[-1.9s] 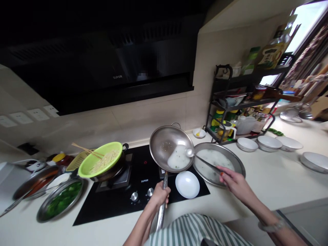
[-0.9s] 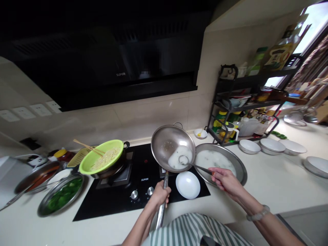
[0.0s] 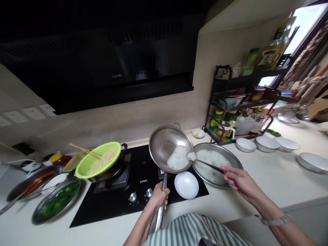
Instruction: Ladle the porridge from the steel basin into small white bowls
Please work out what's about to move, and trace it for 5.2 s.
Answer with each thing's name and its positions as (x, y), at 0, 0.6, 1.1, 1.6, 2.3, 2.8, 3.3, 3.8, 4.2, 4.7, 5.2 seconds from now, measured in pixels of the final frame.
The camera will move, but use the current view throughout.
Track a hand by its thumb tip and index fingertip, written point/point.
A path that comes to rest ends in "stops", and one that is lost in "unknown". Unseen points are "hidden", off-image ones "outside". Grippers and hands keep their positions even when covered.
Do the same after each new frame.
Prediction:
long-handled metal ladle: (207, 163) (227, 162) (215, 159) (190, 169) (196, 166) (205, 162) (229, 164) (215, 159) (192, 169) (195, 169) (195, 169)
right hand: (223, 173)/(220, 168) (242, 182)/(235, 174) (232, 174)/(227, 168) (203, 175)/(197, 172) (210, 173)/(206, 169) (222, 172)/(219, 167) (246, 178)/(241, 173) (233, 177)/(226, 169) (204, 178)/(198, 173) (208, 176)/(205, 172) (209, 177)/(207, 173)

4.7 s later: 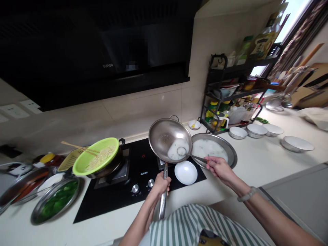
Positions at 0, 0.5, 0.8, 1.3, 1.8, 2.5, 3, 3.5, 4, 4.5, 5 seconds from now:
long-handled metal ladle: (194, 157) (194, 157) (194, 156) (204, 153) (227, 147) (197, 148) (195, 151) (197, 151) (197, 153) (204, 150) (223, 149)
right hand: (206, 162)/(204, 159) (208, 163)/(205, 159) (208, 163)/(206, 159) (221, 161)/(217, 157) (242, 165)/(236, 157) (208, 158)/(202, 153) (207, 157)/(203, 154) (209, 158)/(206, 155) (209, 159)/(206, 156) (219, 157)/(217, 153) (237, 165)/(231, 159)

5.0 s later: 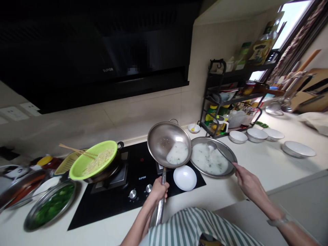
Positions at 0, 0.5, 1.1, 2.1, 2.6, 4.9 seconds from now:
long-handled metal ladle: (222, 154) (205, 154) (193, 156) (195, 159) (198, 157) hidden
right hand: (237, 171)/(231, 165) (221, 165)/(215, 161) (205, 163)/(200, 159) (208, 165)/(206, 162) (213, 165)/(210, 162) unknown

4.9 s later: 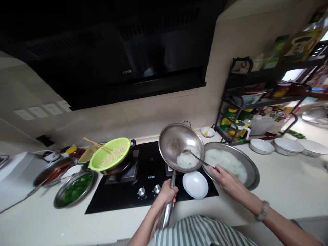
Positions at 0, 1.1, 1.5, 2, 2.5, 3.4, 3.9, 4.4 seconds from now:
long-handled metal ladle: hidden (203, 168) (208, 168) (207, 166) (207, 166) (209, 168) (231, 164) (245, 158)

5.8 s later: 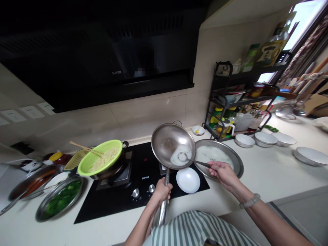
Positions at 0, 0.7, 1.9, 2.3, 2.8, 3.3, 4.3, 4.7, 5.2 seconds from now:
long-handled metal ladle: (196, 162) (199, 164) (228, 160) (198, 160) (198, 161) (200, 161) (204, 161) (225, 161) (230, 161)
right hand: (208, 165)/(208, 163) (214, 168)/(213, 165) (244, 172)/(239, 168) (212, 169)/(207, 166) (210, 166)/(210, 163) (214, 166)/(214, 164) (222, 169)/(220, 166) (242, 171)/(239, 168) (245, 174)/(241, 170)

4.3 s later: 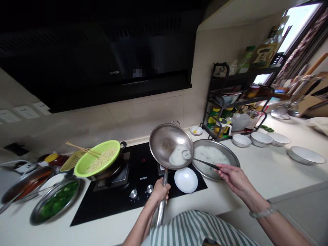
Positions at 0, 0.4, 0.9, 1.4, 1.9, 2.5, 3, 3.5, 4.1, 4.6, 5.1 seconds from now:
long-handled metal ladle: (201, 161) (222, 161) (227, 160) (199, 153) (198, 157) (198, 158) (199, 160) (220, 160) (221, 159) (196, 155) (196, 157)
right hand: (219, 168)/(218, 165) (239, 170)/(236, 167) (241, 174)/(238, 169) (210, 163)/(204, 159) (210, 162)/(208, 160) (210, 164)/(210, 162) (213, 165)/(213, 163) (236, 171)/(233, 168) (237, 171)/(234, 168) (206, 163)/(201, 161) (208, 162)/(208, 160)

